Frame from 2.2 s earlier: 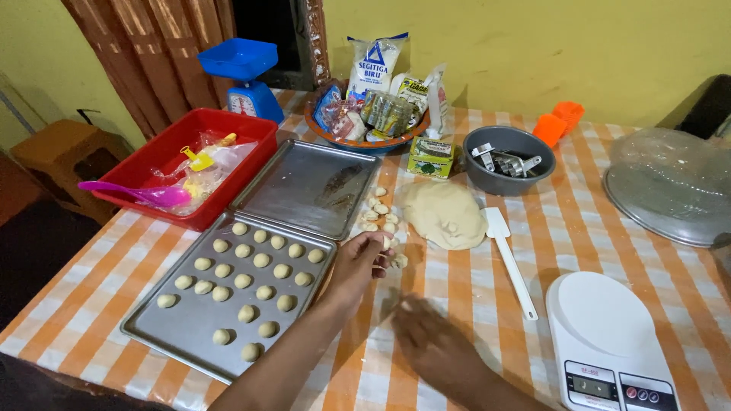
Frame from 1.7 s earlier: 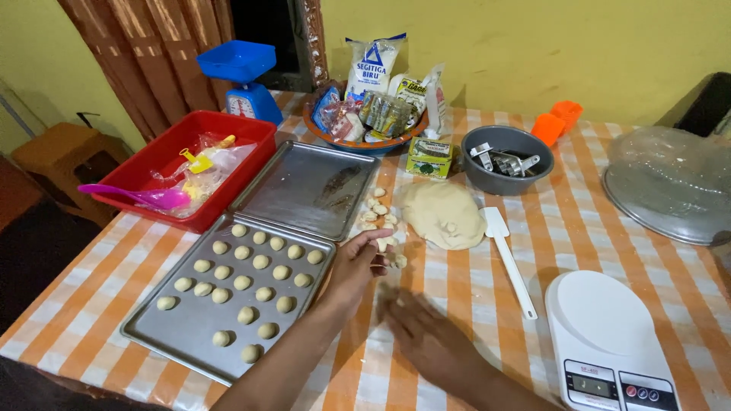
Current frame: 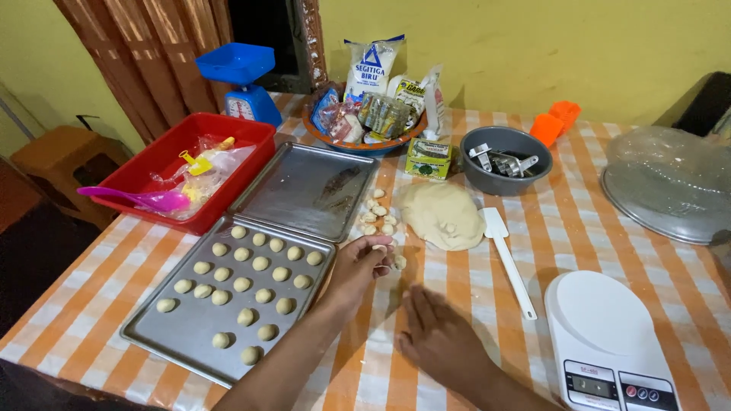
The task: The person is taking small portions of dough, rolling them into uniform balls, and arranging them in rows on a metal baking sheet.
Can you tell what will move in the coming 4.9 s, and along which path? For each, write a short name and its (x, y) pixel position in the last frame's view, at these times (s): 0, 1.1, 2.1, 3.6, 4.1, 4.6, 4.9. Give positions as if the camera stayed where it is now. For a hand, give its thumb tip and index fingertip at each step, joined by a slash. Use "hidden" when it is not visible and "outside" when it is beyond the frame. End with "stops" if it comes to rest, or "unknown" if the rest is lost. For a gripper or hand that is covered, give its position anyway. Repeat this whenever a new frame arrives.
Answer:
left hand: (383, 248)/(393, 242) (392, 251)/(398, 240) (387, 248)/(390, 238) (393, 254)/(395, 244) (392, 255)/(395, 245) (402, 253)/(394, 255) (402, 263)/(399, 251)
right hand: (399, 330)/(405, 299) (396, 333)/(400, 299) (399, 337)/(388, 324) (393, 339)/(380, 324) (396, 336)/(395, 306) (398, 329)/(405, 304) (398, 331)/(405, 297)

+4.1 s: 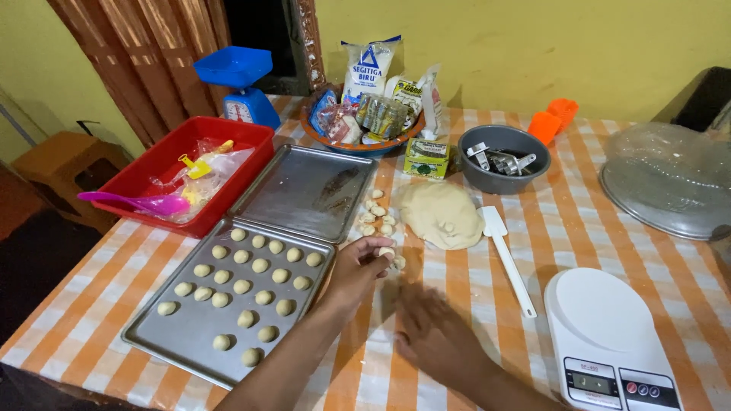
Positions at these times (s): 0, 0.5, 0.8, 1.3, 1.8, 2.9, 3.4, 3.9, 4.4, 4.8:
right hand: (396, 335)/(394, 306) (398, 329)/(404, 304) (398, 330)/(405, 297) (403, 322)/(401, 322) (398, 334)/(387, 320) (401, 329)/(383, 307) (399, 335)/(398, 303) (402, 329)/(404, 306) (398, 337)/(387, 317) (396, 334)/(388, 322)

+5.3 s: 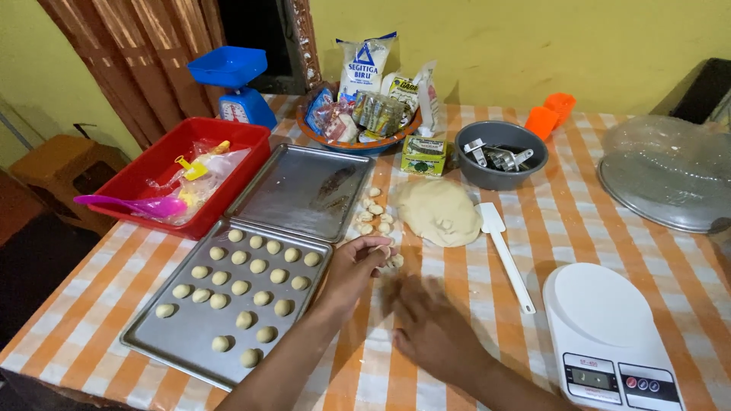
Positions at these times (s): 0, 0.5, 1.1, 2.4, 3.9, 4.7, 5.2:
small dough ball: hidden (409, 300) (403, 316) (365, 249) (197, 333) stops
small dough piece: (384, 251) (383, 247) (383, 275) hidden hidden hidden hidden
left hand: (386, 250)/(391, 242) (388, 246)/(391, 251) (378, 288)/(392, 274) (362, 265)/(363, 246) (191, 343)/(193, 310) (367, 260)/(377, 265) (383, 260)/(388, 263)
right hand: (397, 334)/(394, 301) (400, 327)/(401, 299) (415, 325)/(395, 321) (375, 249)/(367, 236) (374, 309)/(365, 298) (440, 317)/(412, 300) (431, 318)/(403, 295)

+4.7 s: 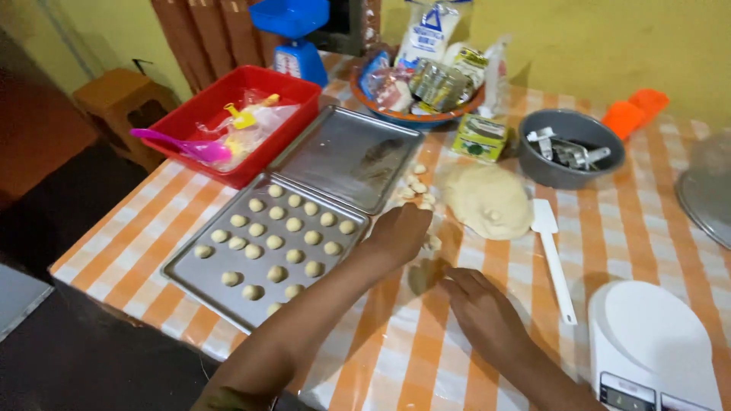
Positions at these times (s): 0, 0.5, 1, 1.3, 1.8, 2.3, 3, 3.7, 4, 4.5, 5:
small dough piece: (433, 243) hidden hidden hidden hidden (394, 240) (398, 232) (397, 237) stops
left hand: (399, 236)/(408, 242) (414, 238)/(420, 242) (377, 251)/(399, 247) (383, 246)/(394, 253) (380, 244)/(396, 252) (373, 244)/(390, 243) (372, 239)/(389, 234) (368, 243)/(383, 246) (394, 237)/(385, 246) (383, 241)/(395, 237) (385, 249)/(390, 256)
right hand: (468, 303)/(440, 281) (458, 302)/(432, 276) (434, 303)/(446, 257) (437, 302)/(433, 267) (431, 301)/(441, 262) (441, 305)/(423, 279) (432, 303)/(435, 272) (427, 302)/(438, 264) (424, 304)/(421, 271) (430, 301)/(438, 267) (426, 305)/(422, 281)

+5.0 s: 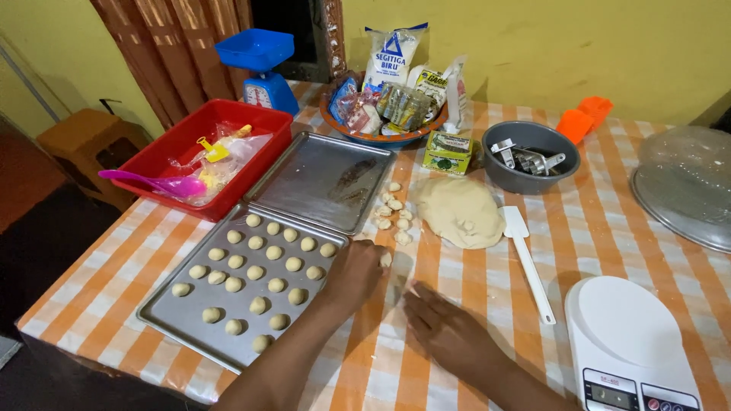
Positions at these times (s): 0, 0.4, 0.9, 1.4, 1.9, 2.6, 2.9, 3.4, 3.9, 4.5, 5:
left hand: (372, 269)/(377, 276) (379, 267)/(372, 266) (377, 263)/(378, 249) (389, 263)/(377, 257) (355, 263)/(372, 269) (367, 264)/(378, 261) (352, 264)/(378, 257) (378, 270)/(373, 262) (374, 265)/(373, 261) (357, 260)/(369, 264) (358, 261)/(372, 266)
right hand: (414, 325)/(410, 300) (409, 321)/(406, 293) (413, 318)/(409, 285) (411, 324)/(418, 288) (415, 325)/(401, 304) (417, 325)/(402, 304) (416, 320)/(415, 291) (414, 324)/(399, 304) (415, 319)/(412, 286) (420, 315)/(413, 293) (421, 321)/(413, 300)

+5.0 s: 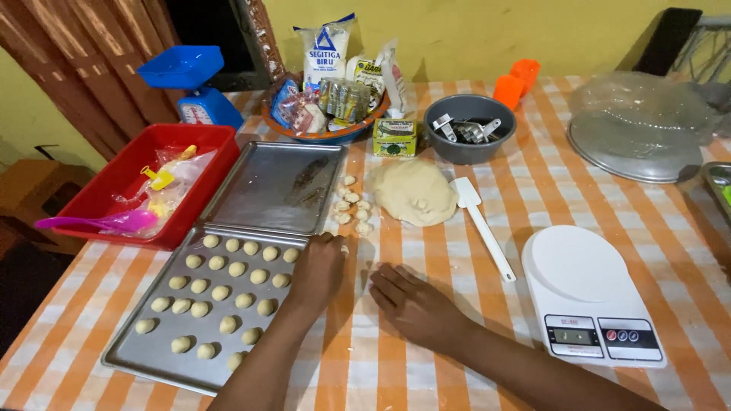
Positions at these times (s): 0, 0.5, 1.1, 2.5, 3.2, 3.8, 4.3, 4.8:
small dough piece: (344, 249) (345, 250) hidden (347, 241) (338, 225) (348, 238) stops
left hand: (320, 260)/(334, 263) (324, 259)/(337, 261) (324, 260)/(339, 258) (349, 249)/(347, 233) (340, 222)/(341, 239) (355, 241)/(353, 235) (342, 233)/(355, 228) (347, 234)/(354, 229)
right hand: (387, 305)/(375, 287) (385, 306)/(375, 285) (385, 305)/(373, 285) (378, 303)/(374, 275) (381, 304)/(368, 288) (378, 301)/(364, 278) (380, 301)/(372, 290) (381, 297)/(367, 271)

